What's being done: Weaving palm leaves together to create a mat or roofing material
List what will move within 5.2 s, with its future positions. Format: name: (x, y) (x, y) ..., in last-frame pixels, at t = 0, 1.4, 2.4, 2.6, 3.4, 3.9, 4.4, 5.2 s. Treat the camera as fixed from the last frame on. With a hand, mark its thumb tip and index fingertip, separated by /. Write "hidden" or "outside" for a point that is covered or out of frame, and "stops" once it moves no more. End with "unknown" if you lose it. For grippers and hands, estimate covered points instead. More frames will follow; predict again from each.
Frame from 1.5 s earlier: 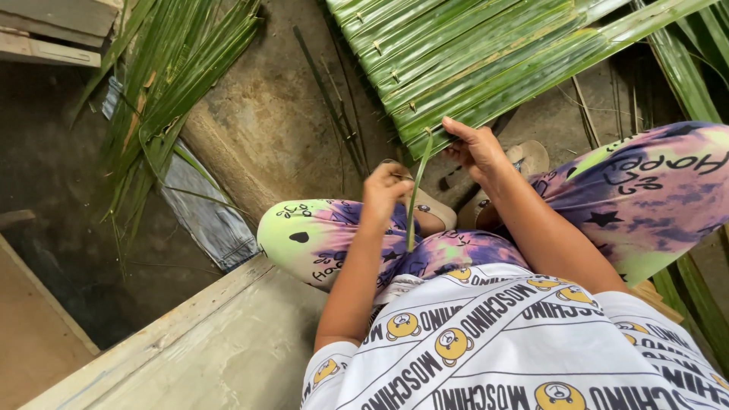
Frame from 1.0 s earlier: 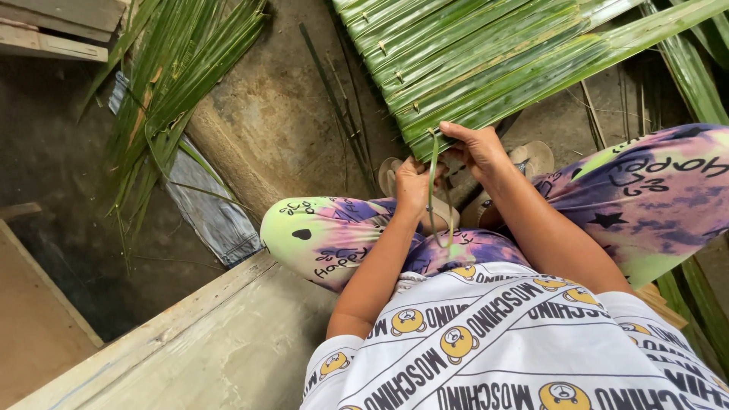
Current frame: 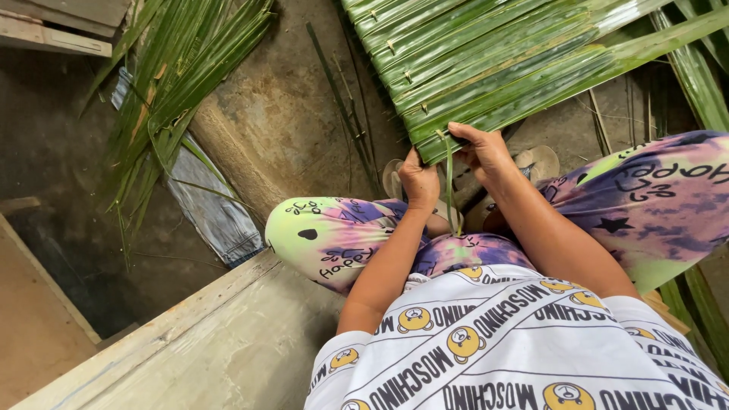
woven palm leaf panel: (484, 54) (492, 56) (447, 44) (453, 41) (451, 48) (444, 48) (449, 47) (466, 53)
thin green stitching strip: (449, 182) (449, 182) (449, 182) (449, 182) (449, 182) (449, 182) (449, 182) (429, 172)
left hand: (437, 152)/(436, 147) (432, 151)/(432, 144) (422, 150)/(418, 148) (422, 150)/(422, 147) (422, 147)/(422, 144) (422, 145)/(415, 146) (425, 145)/(419, 145) (394, 98)/(393, 100)
right hand: (446, 125)/(458, 128) (449, 127)/(466, 121) (558, 86)/(559, 93) (630, 57)/(622, 58) (720, 13)/(697, 29) (520, 113)/(524, 113) (500, 109)/(496, 123) (432, 126)/(441, 131)

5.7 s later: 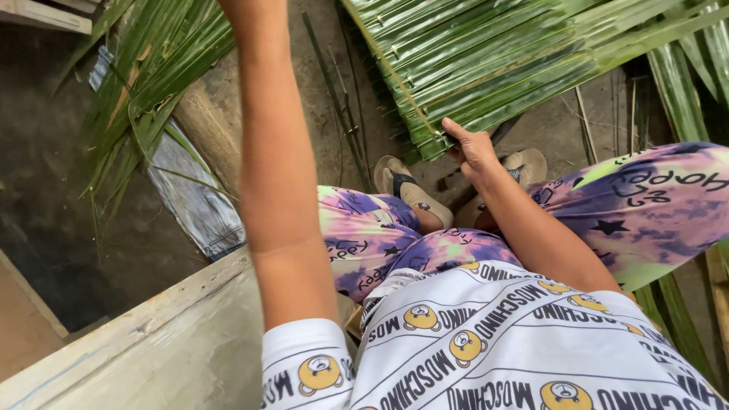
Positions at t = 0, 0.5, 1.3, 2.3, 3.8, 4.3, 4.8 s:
woven palm leaf panel: (478, 51) (476, 50) (472, 51) (459, 50) (460, 59) stops
thin green stitching strip: (382, 63) (424, 176) (470, 116) (535, 88) (461, 106) stops
left hand: outside (453, 149)/(423, 138) (425, 114)/(414, 117) (424, 118)/(417, 120) (424, 125)/(420, 125) stops
right hand: (440, 120)/(450, 128) (442, 122)/(448, 133) (431, 137)/(440, 141) (447, 143)/(450, 129) (499, 91)/(497, 90) stops

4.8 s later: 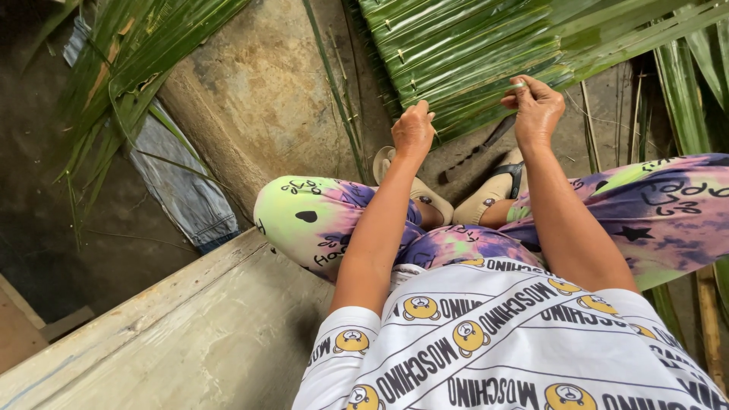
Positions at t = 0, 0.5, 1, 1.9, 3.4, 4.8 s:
woven palm leaf panel: (475, 48) (477, 48) (478, 47) (478, 45) (486, 39) (491, 32)
thin green stitching strip: (475, 97) (470, 100) (451, 105) (446, 133) (434, 114) (442, 115)
left hand: (432, 114)/(427, 114) (431, 115)/(426, 114) (426, 127)/(418, 113) (427, 122)/(428, 116) (425, 85)/(407, 99) (434, 83)/(431, 90)
right hand: (517, 80)/(514, 80) (507, 93)/(504, 90) (472, 115)/(470, 114) (447, 112)/(448, 119) (462, 122)/(462, 138) (450, 110)/(449, 118)

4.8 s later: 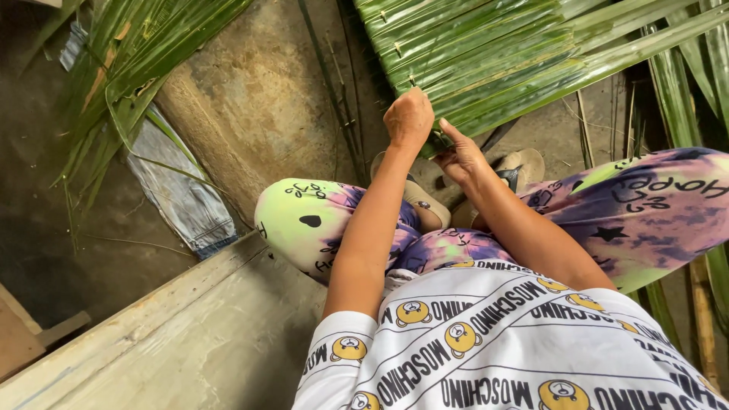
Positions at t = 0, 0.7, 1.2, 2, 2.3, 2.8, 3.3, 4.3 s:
woven palm leaf panel: (478, 48) (477, 47) (478, 47) (480, 46) (481, 40) (476, 47) (475, 37) (455, 29)
thin green stitching strip: (433, 128) (421, 115) (399, 84) (380, 95) hidden hidden hidden hidden
left hand: (424, 97)/(421, 103) (412, 88)/(414, 94) (408, 88)/(409, 97) (434, 118)/(432, 127) (440, 118)/(432, 120) (430, 116)/(426, 122) (441, 126)/(433, 118) (288, 96)/(287, 92)

